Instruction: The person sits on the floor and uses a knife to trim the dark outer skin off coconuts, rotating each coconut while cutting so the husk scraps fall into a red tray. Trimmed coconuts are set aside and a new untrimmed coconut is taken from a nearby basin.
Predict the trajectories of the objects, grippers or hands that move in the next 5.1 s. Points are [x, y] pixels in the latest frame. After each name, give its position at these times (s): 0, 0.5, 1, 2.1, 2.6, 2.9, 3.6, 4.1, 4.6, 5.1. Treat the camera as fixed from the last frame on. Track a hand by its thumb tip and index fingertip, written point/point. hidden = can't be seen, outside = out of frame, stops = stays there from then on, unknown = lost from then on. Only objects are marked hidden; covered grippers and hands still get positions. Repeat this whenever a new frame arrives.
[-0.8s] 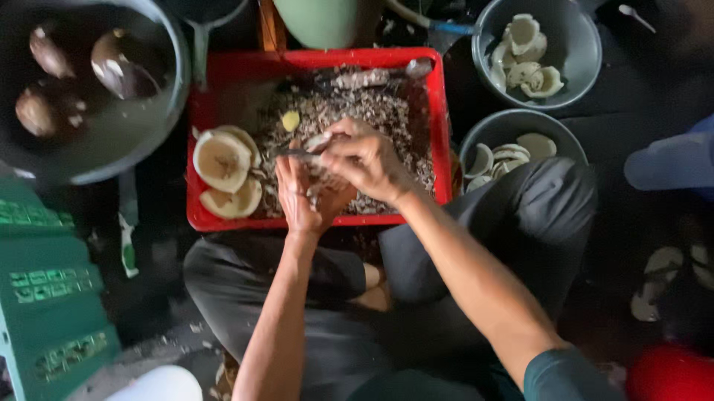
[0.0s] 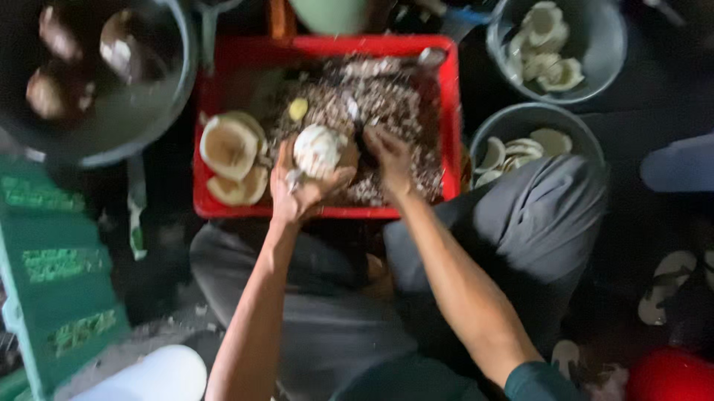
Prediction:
partly peeled coconut: [322, 153] [348, 80] outside outside outside outside outside outside outside outside
small dark peeling knife: [357, 123] [351, 51] outside outside outside outside outside outside outside outside
left hand: [353, 172]/[312, 138] [369, 114]/[323, 52] [381, 22]/outside outside outside outside outside outside outside outside
right hand: [370, 134]/[361, 130] [350, 56]/[346, 62] outside outside outside outside outside outside outside outside

